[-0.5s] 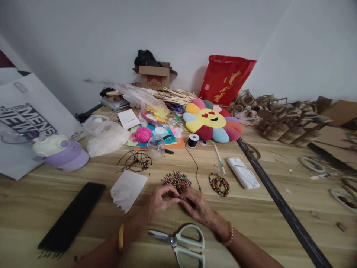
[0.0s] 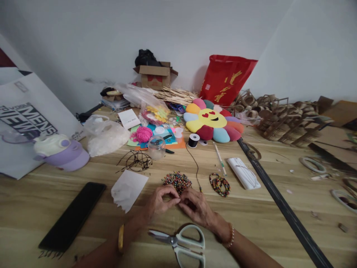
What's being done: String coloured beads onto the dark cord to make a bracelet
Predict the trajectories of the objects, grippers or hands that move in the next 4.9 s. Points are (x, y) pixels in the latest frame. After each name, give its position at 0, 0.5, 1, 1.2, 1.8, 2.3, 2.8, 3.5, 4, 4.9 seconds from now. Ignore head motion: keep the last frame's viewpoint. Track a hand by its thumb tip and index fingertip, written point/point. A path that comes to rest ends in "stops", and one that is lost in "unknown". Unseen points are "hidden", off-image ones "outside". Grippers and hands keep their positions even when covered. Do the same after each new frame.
thin cord strung with coloured beads: (180, 199) (180, 200) (179, 200) (180, 198) (185, 207) (188, 207) (189, 206) (190, 197) (178, 201) (178, 203)
left hand: (180, 200)/(177, 203) (178, 200)/(177, 203) (178, 200)/(177, 203) (175, 194)/(175, 197) (165, 191)/(169, 193) (171, 195)/(172, 199) (175, 197)/(176, 201) (175, 196)/(177, 199) (177, 203)/(177, 201) (177, 205)/(176, 202)
right hand: (180, 205)/(180, 205) (180, 201)/(180, 205) (179, 202)/(179, 204) (181, 198)/(181, 203) (183, 201)/(184, 203) (183, 194)/(183, 199) (184, 192)/(182, 190) (193, 185)/(192, 187) (179, 203)/(179, 207) (180, 206)/(181, 211)

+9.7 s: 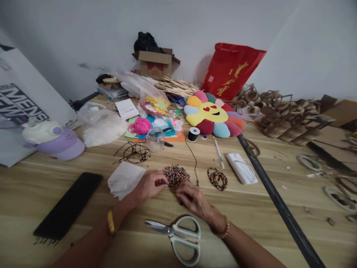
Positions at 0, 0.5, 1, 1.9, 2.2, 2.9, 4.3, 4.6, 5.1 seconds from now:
thin cord strung with coloured beads: (180, 201) (181, 201) (182, 201) (184, 198) (185, 197) (187, 184) (175, 190) stops
left hand: (165, 184)/(167, 186) (162, 185)/(164, 188) (165, 187)/(167, 189) (171, 189)/(167, 187) (172, 189)/(167, 187) (177, 188)/(176, 187) (174, 192)/(173, 190) stops
right hand: (178, 194)/(176, 198) (179, 192)/(176, 195) (180, 191)/(178, 195) (180, 189)/(179, 190) (181, 187)/(179, 189) (185, 179)/(185, 178) (179, 193)/(177, 197) (176, 197)/(177, 201) (178, 192)/(178, 196)

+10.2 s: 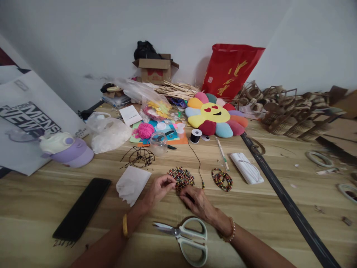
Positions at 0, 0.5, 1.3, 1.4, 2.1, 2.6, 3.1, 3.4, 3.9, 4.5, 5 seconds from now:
left hand: (176, 185)/(175, 185) (175, 191)/(178, 195) (176, 190)/(178, 189) (176, 191)/(179, 190) (176, 193)/(178, 193) (176, 194)/(179, 194) (177, 193)/(179, 193) (177, 193)/(178, 194) (177, 195)/(179, 195) (179, 196)/(177, 197) (180, 197)/(178, 197)

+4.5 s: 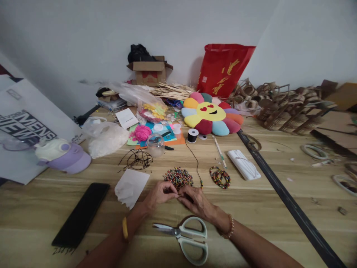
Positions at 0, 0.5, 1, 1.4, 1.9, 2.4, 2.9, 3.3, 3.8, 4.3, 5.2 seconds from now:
left hand: (178, 196)/(176, 197) (179, 197)/(176, 197) (172, 184)/(173, 186) (169, 187)/(172, 189) (170, 188)/(172, 191) (174, 194)/(176, 193) (175, 195)/(176, 194) (175, 195)/(176, 194) (176, 195)/(176, 195) stops

